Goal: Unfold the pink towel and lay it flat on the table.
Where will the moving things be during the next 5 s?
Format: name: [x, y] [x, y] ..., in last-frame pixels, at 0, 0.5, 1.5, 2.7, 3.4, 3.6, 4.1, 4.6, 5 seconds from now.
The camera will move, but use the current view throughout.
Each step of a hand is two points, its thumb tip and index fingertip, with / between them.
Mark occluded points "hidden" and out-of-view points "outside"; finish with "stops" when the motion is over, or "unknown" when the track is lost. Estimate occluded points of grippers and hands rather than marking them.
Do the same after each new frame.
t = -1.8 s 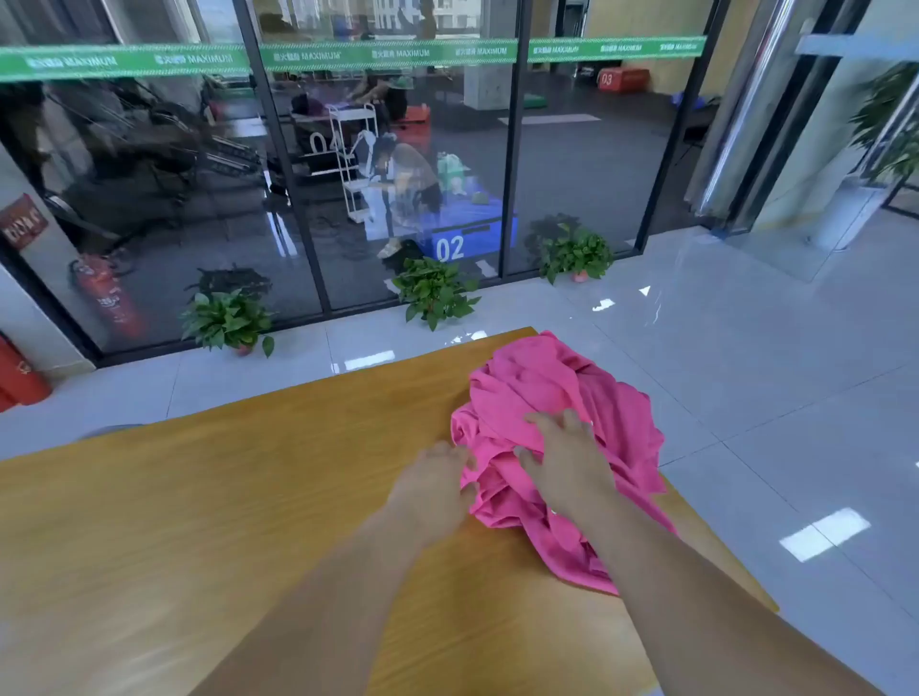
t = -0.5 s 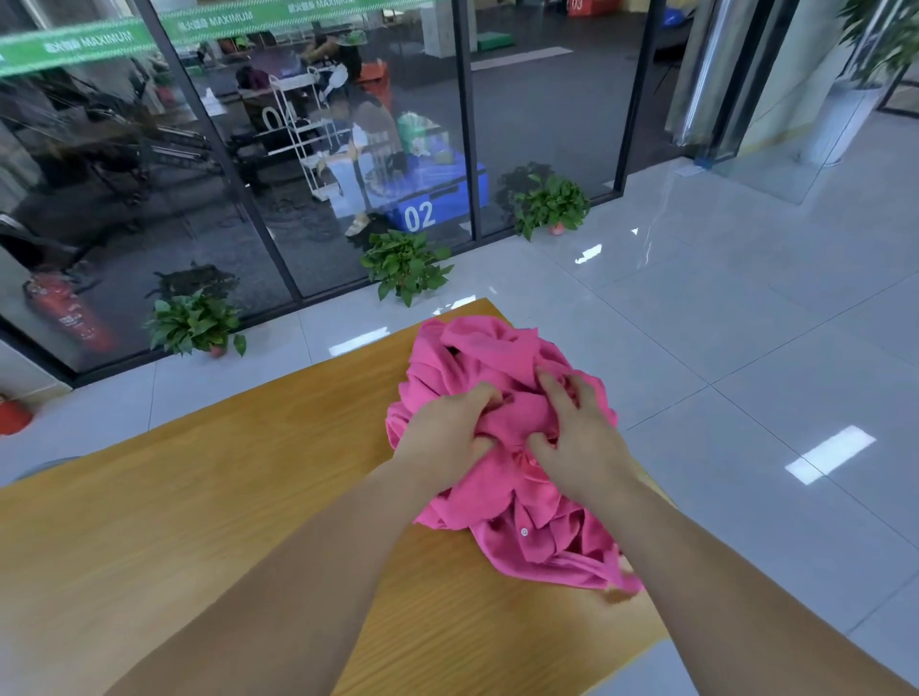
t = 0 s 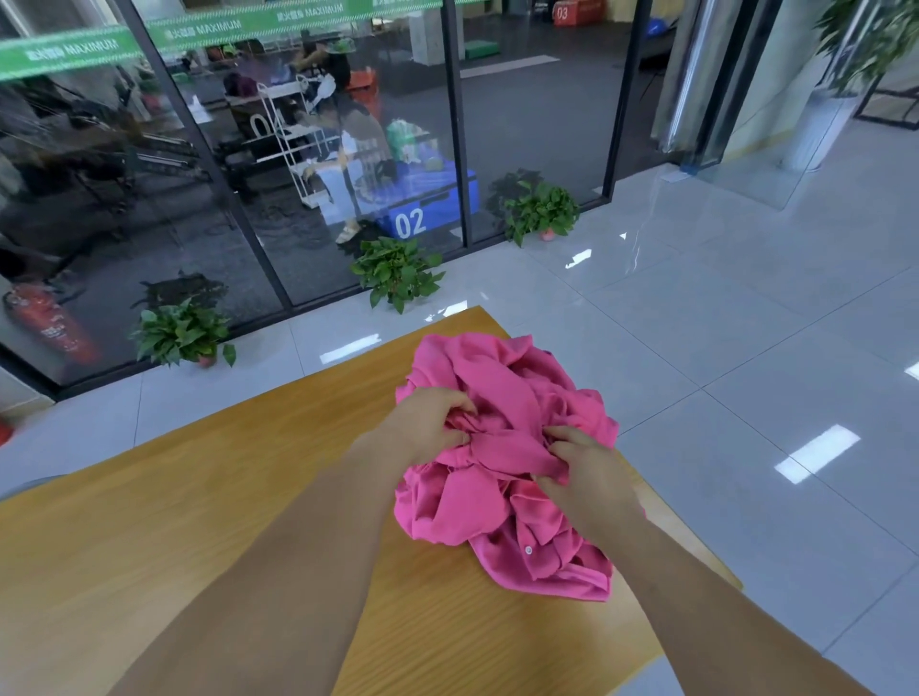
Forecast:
pink towel: [500, 431] [421, 412] outside outside outside outside outside outside outside
pink cloth with straps: [546, 502] [535, 464] [535, 464] [535, 464] [522, 459] [526, 458] [507, 450] [419, 482] [419, 482]
left hand: [460, 440]/[472, 412] [343, 401]/[351, 392] outside outside [265, 644]/[278, 580] [302, 627]/[314, 568] [299, 615]/[313, 571] [219, 604]/[221, 561] [158, 648]/[162, 651]
right hand: [542, 482]/[543, 459] [452, 424]/[442, 390] outside outside [366, 558]/[328, 529] [391, 516]/[358, 506] [399, 547]/[368, 513] [280, 586]/[287, 534] [211, 608]/[233, 570]

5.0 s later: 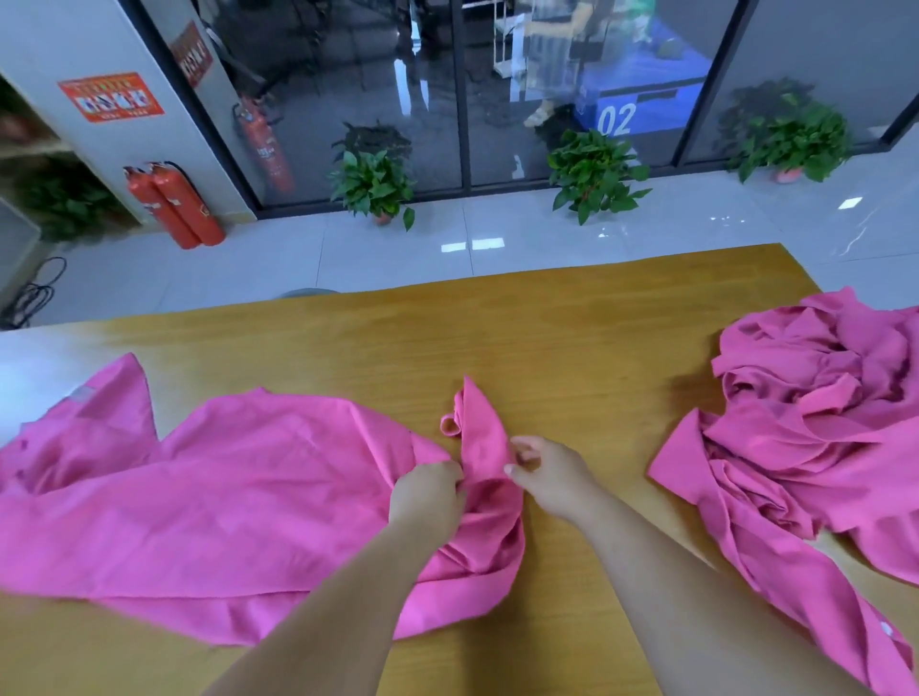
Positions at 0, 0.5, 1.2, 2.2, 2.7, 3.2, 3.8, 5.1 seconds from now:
pink towel: [266, 509] [206, 507] [232, 513] [234, 500] [224, 513] [222, 507] [246, 516] [275, 434]
left hand: [458, 482]/[456, 484] [388, 327]/[400, 302] [360, 484]/[369, 441] [340, 406]/[349, 377] [403, 458]/[405, 469] [344, 497]/[363, 476] [219, 489]/[221, 421] [355, 467]/[378, 413]
right hand: [506, 467]/[514, 438] [501, 333]/[502, 317] [493, 473]/[496, 465] [516, 412]/[511, 407] [525, 417]/[507, 397] [441, 444]/[417, 413] [416, 350]/[416, 355] [447, 423]/[445, 383]

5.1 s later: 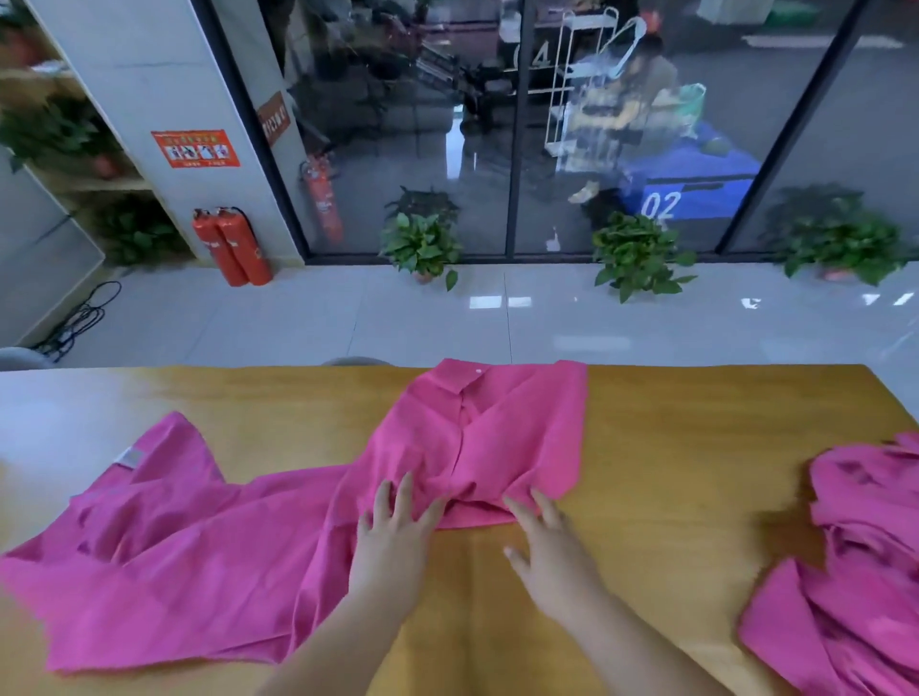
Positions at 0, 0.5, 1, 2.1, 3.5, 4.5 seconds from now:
pink towel: [316, 524] [346, 486] [327, 524] [458, 635] [515, 663] [489, 649]
left hand: [400, 580]/[430, 517] [305, 454]/[324, 424] [440, 662]/[444, 651] outside outside outside
right hand: [509, 544]/[508, 494] [575, 527]/[567, 509] [519, 641]/[510, 607] outside outside outside

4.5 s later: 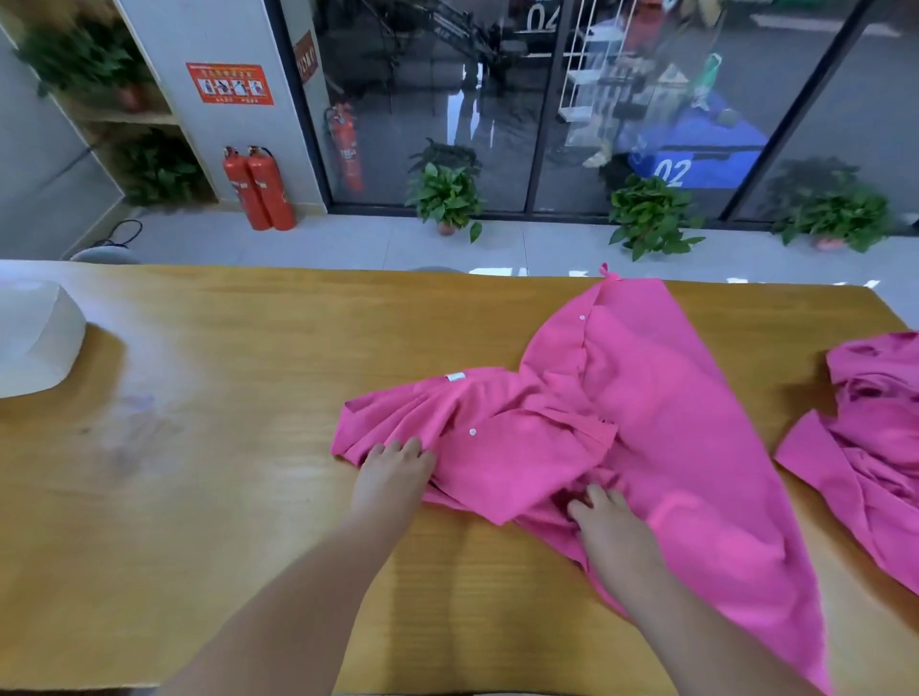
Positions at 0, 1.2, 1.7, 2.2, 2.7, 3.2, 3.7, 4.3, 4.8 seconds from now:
pink towel: [603, 445] [527, 454] [490, 461] [429, 460] [268, 326] [349, 349] [356, 363] [376, 399] [349, 423]
left hand: [399, 496]/[411, 482] [200, 314]/[209, 285] [142, 310]/[142, 302] [38, 426]/[62, 418] [1, 148]/outside [213, 391]/[204, 352] [207, 408]/[223, 389] [140, 601]/[143, 563] [26, 644]/[66, 584]
right hand: [579, 544]/[569, 511] [577, 320]/[565, 297] [529, 326]/[513, 315] [448, 324]/[443, 327] [312, 200]/[330, 160] [263, 389]/[284, 354] [278, 414]/[299, 375] [335, 520]/[327, 499] [334, 573]/[336, 556]

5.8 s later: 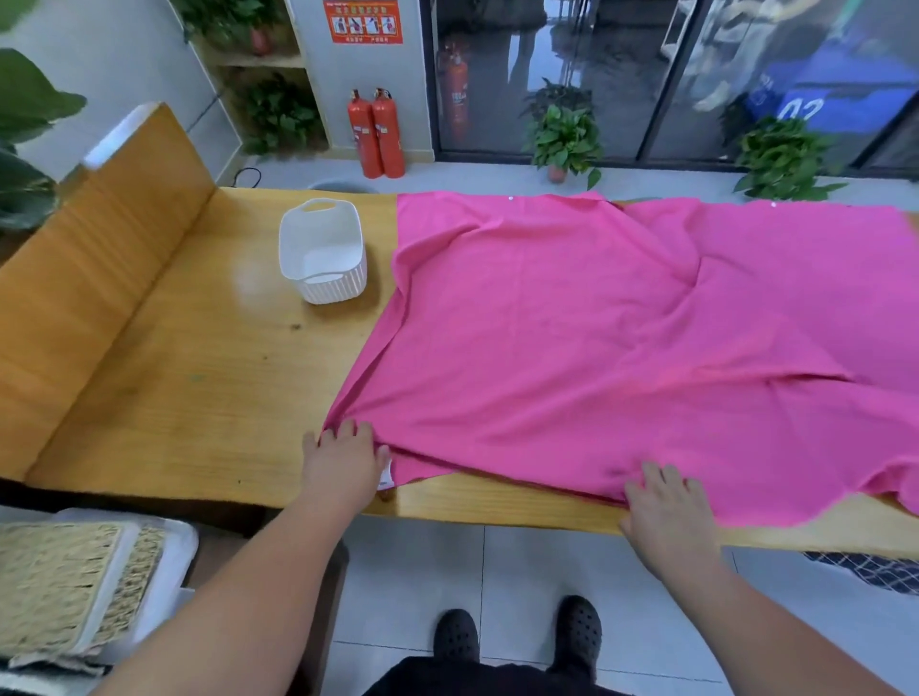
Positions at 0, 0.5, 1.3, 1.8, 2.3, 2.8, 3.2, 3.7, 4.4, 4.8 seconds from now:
pink towel: [646, 352] [642, 363] [691, 378] [734, 393] [715, 375] [712, 326] [727, 301] [760, 278] [763, 331] [771, 349]
left hand: [378, 444]/[359, 436] [478, 510]/[483, 483] [660, 534]/[649, 500] [824, 547]/[795, 503] [828, 445]/[809, 416] [816, 340]/[793, 312] [807, 284]/[775, 257] [809, 261]/[770, 237] [899, 417]/[859, 378] outside/[869, 443]
right hand: [649, 544]/[650, 518] [656, 530]/[661, 536] [787, 532]/[796, 501] outside outside [912, 359]/outside [903, 280]/[915, 261] [904, 253]/[914, 238] outside outside

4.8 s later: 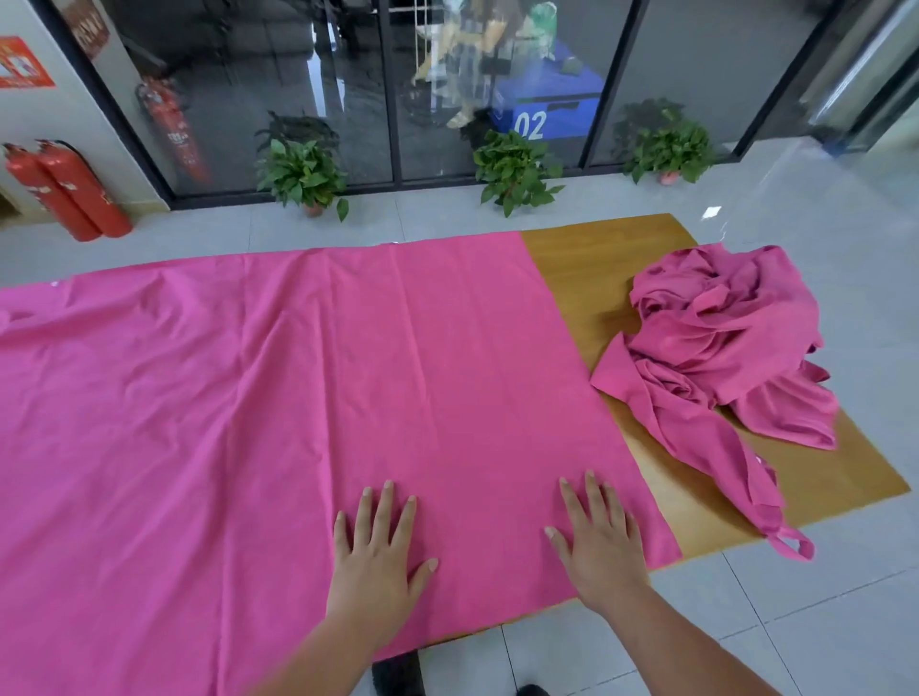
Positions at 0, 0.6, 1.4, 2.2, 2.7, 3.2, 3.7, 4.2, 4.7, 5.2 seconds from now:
pink towel: [258, 445] [244, 458] [282, 436] [281, 445] [252, 458] [262, 456] [267, 450] [276, 421] stops
pink cloth with straps: [725, 352] [725, 352] [738, 325] [769, 344] [751, 346] [741, 350] [718, 353] [718, 353] hidden hidden
left hand: [429, 560]/[403, 509] [507, 618]/[471, 558] [591, 477]/[580, 419] [594, 494]/[570, 440] [602, 550]/[567, 486] [623, 554]/[590, 494] [597, 568]/[566, 510] [472, 593]/[439, 533] outside outside
right hand: [551, 522]/[570, 478] [628, 571]/[625, 518] [654, 418]/[627, 411] [631, 506]/[612, 455] [667, 478]/[655, 436] [758, 471]/[747, 463] [668, 541]/[670, 518] [530, 528]/[536, 505] [217, 686]/[231, 630] outside/[4, 692]

